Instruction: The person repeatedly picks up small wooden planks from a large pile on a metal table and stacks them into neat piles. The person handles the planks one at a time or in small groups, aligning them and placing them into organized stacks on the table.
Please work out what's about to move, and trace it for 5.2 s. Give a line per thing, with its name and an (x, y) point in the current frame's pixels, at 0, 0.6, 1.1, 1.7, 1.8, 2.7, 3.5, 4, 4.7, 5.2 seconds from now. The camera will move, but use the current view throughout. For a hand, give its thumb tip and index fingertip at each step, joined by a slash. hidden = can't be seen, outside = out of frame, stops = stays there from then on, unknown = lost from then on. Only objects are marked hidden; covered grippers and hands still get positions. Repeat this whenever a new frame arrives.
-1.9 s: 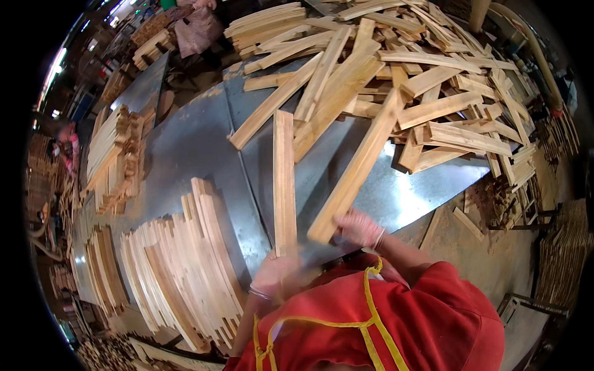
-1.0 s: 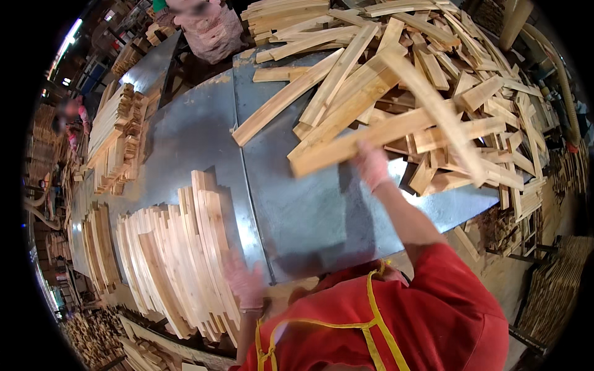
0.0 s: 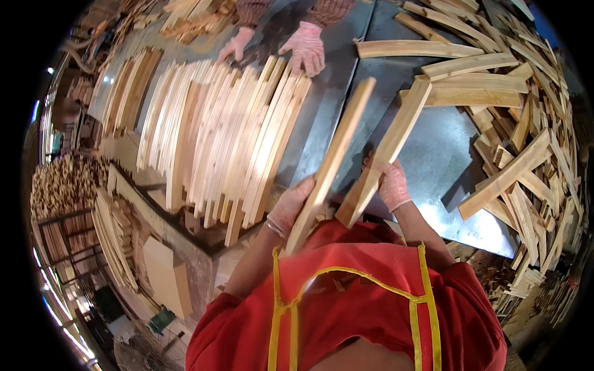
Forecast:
tan wooden plank: (332, 162) (300, 130) (339, 118) (304, 126) (289, 126) (193, 117) hidden hidden hidden hidden
pale wooden plank: (388, 148) (306, 133) (314, 125) (311, 126) (304, 124) (204, 123) hidden hidden hidden hidden
long wooden plank: (509, 174) (509, 174) (478, 160) (410, 106) (392, 119) (211, 124) hidden hidden hidden hidden
tan wooden plank: hidden hidden hidden hidden hidden hidden (429, 168) (392, 156) (217, 111) (209, 140)
grained wooden plank: hidden hidden hidden hidden hidden hidden (536, 220) (513, 213) (484, 221) (452, 185)
left hand: (312, 178)/(324, 179) (292, 190)/(274, 164) (297, 186)/(285, 159) (306, 186)/(293, 178) (304, 182)/(292, 176) (199, 153)/(193, 139) (385, 174)/(399, 138) (375, 167)/(370, 151) (205, 142)/(201, 134) (352, 172)/(348, 140)
right hand: (377, 165)/(376, 152) (326, 152)/(331, 143) (484, 163)/(503, 139) (428, 132)/(428, 101) (388, 134)/(394, 115) (368, 164)/(376, 156) (492, 178)/(504, 167) (514, 224)/(511, 218) (465, 199)/(487, 187) (433, 174)/(445, 151)

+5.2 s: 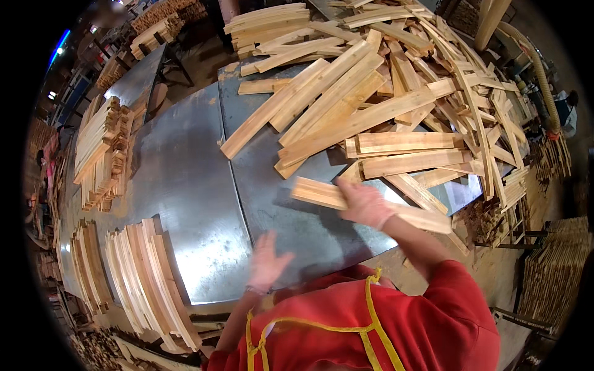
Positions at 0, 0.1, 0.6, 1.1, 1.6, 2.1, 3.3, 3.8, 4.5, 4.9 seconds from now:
grained wooden plank: (371, 205) (319, 198) (304, 215) (204, 261) (170, 287) (170, 287) hidden hidden hidden hidden
pale wooden plank: (415, 163) (415, 163) (386, 155) (260, 217) (214, 219) (197, 219) (167, 262) hidden hidden hidden
long wooden plank: (367, 121) (367, 121) (367, 121) (367, 121) (367, 121) (259, 168) (385, 106) (385, 106) (385, 106) (323, 147)
long pale wooden plank: (272, 107) (272, 107) (272, 107) (272, 107) (272, 107) (272, 107) (272, 107) (271, 127) (178, 273) (181, 281)
tan wooden plank: hidden hidden hidden hidden hidden hidden (330, 184) (324, 134) (265, 226) (262, 222)
left hand: (285, 254)/(266, 231) (306, 240)/(285, 223) (296, 243)/(272, 224) (212, 296)/(211, 295) (228, 263)/(221, 256) (235, 251)/(238, 254) (233, 204)/(220, 182) (270, 187)/(264, 174) (202, 315)/(186, 307) (265, 263)/(240, 243)
right hand: (347, 210)/(346, 181) (325, 201)/(330, 165) (384, 174)/(382, 153) (283, 228)/(275, 205) (220, 219)/(228, 194) (259, 183)/(261, 157) (328, 215)/(343, 186) (312, 157)/(321, 149) (281, 223)/(287, 220) (310, 156)/(318, 151)

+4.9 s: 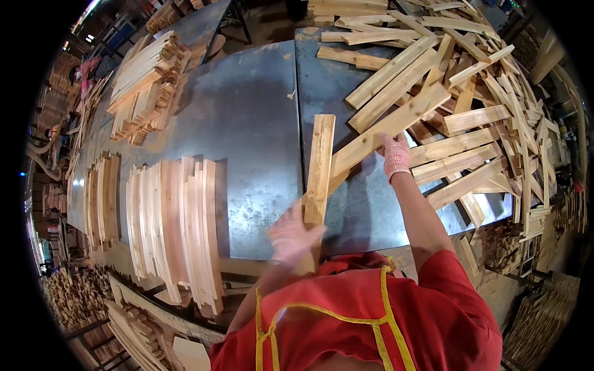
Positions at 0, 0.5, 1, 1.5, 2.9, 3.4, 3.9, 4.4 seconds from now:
long wooden plank: (388, 129) (355, 155) (234, 217) (218, 238) hidden hidden hidden hidden
tan wooden plank: (317, 185) (342, 156) (228, 217) (211, 237) hidden hidden hidden hidden
golden wooden plank: (334, 182) (334, 182) (334, 182) (343, 178) (222, 239) hidden hidden hidden
tan wooden plank: (467, 183) (467, 183) (467, 183) (465, 184) (281, 204) hidden hidden hidden
pale wooden plank: (457, 162) (457, 162) (457, 162) (457, 162) (457, 162) (437, 157) (420, 173) (353, 196)
pale wooden plank: hidden (456, 182) (456, 182) (456, 182) (456, 182) (456, 182) (456, 182) (415, 203)
left hand: (311, 228)/(289, 202) (329, 214)/(311, 185) (240, 255)/(220, 243) (305, 218)/(290, 194) (268, 247)/(262, 231) (279, 226)/(268, 199) (362, 210)/(359, 177) (317, 253)/(315, 232)
right hand: (380, 132)/(387, 130) (335, 197)/(336, 185) (377, 194)/(382, 180) (465, 175)/(472, 185) (334, 213)/(334, 200) (417, 168)/(426, 164) (386, 198)/(390, 187) (403, 215)/(413, 203)

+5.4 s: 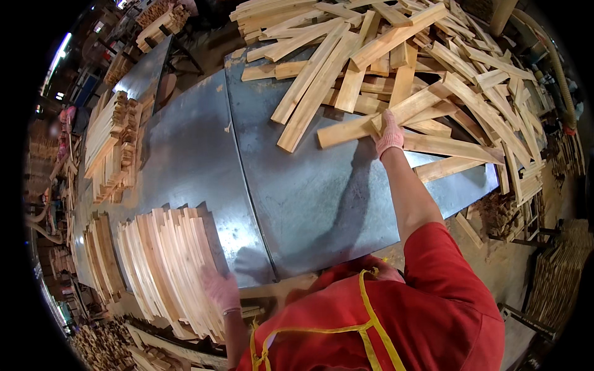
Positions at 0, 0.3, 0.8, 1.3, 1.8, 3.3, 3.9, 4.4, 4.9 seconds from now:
pale wooden plank: (413, 104) (382, 131) (297, 193) (211, 264) (215, 268) hidden hidden hidden hidden
golden wooden plank: (381, 124) (342, 185) (336, 176) (342, 170) (289, 204) hidden hidden hidden hidden
bundle of wooden planks: hidden hidden hidden hidden hidden (238, 252) (239, 239) (214, 203) (235, 235)
left hand: (228, 274)/(206, 263) (296, 241)/(270, 216) (295, 267)/(272, 238) (233, 291)/(212, 281) (293, 235)/(271, 217) (251, 324)/(257, 322) (205, 245)/(204, 249) (168, 249)/(153, 231) (205, 299)/(197, 291)
right hand: (388, 110)/(391, 117) (345, 189)/(346, 183) (291, 251)/(296, 244) (342, 164)/(346, 158) (440, 141)/(436, 127) (236, 240)/(239, 233) (231, 227)/(240, 216) (195, 219)/(188, 204) (267, 260)/(267, 244)

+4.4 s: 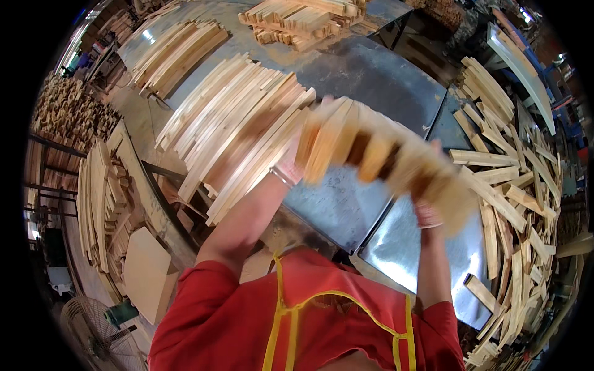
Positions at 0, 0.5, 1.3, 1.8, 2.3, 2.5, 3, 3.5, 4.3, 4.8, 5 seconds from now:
bundle of wooden planks: (382, 158) (333, 183) (329, 177) (358, 113) (368, 57) stops
pale wooden plank: hidden hidden hidden hidden (491, 187) (494, 190) (459, 203) (324, 149) (356, 149) hidden hidden
tan wooden plank: hidden hidden hidden hidden (482, 177) (482, 177) (446, 180) (316, 142) (352, 140) hidden hidden
pale wooden plank: hidden hidden hidden (482, 160) (482, 160) (482, 160) (482, 160) (482, 160) (486, 160) (488, 165) (494, 171)
tan wooden plank: hidden hidden hidden hidden hidden hidden hidden hidden (527, 211) (521, 224) (521, 224)
left hand: (339, 143)/(337, 112) (259, 200)/(258, 185) (273, 195)/(261, 199) (324, 107)/(315, 108) (348, 125)/(348, 111) (347, 187)/(352, 175) (395, 198)/(385, 173) (292, 179)/(283, 163) (443, 171)/(446, 149) (475, 174)/(471, 181) (486, 197)/(483, 189)
right hand: (413, 166)/(412, 150) (351, 230)/(359, 219) (355, 233)/(365, 217) (375, 145)/(385, 146) (419, 164)/(421, 165) (480, 202)/(474, 208) (415, 210)/(409, 202) (373, 232)/(375, 223) (509, 223)/(511, 226) (505, 204)/(499, 201) (502, 196)/(496, 194)

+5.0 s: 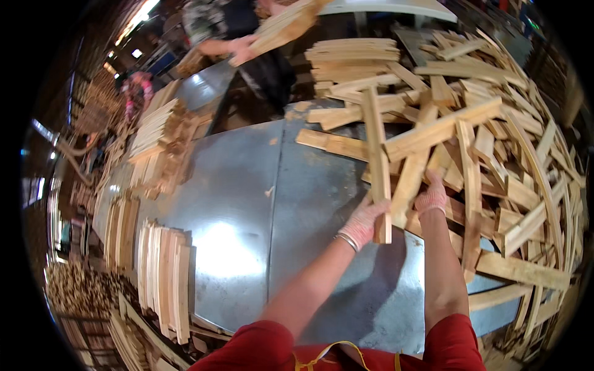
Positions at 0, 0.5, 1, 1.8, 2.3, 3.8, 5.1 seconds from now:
pale wooden plank: (378, 162) (289, 279) (177, 293) (178, 302) hidden hidden hidden
tan wooden plank: (471, 195) (471, 195) (349, 286) (354, 226) (232, 289) (202, 288) hidden
tan wooden plank: hidden (329, 271) (288, 277) (291, 265) (251, 258) (223, 272) hidden
tan wooden plank: hidden (363, 251) (363, 251) (363, 251) (239, 271) (223, 270) hidden
left hand: (389, 205)/(385, 193) (291, 327)/(294, 316) (191, 320)/(182, 309) (279, 320)/(260, 295) (254, 315)/(231, 292) (220, 316)/(210, 298) (310, 317)/(320, 310)
right hand: (429, 169)/(426, 169) (329, 310)/(333, 306) (359, 332)/(373, 312) (342, 245)/(362, 232) (237, 305)/(246, 291) (256, 317)/(256, 292) (347, 351)/(348, 332)

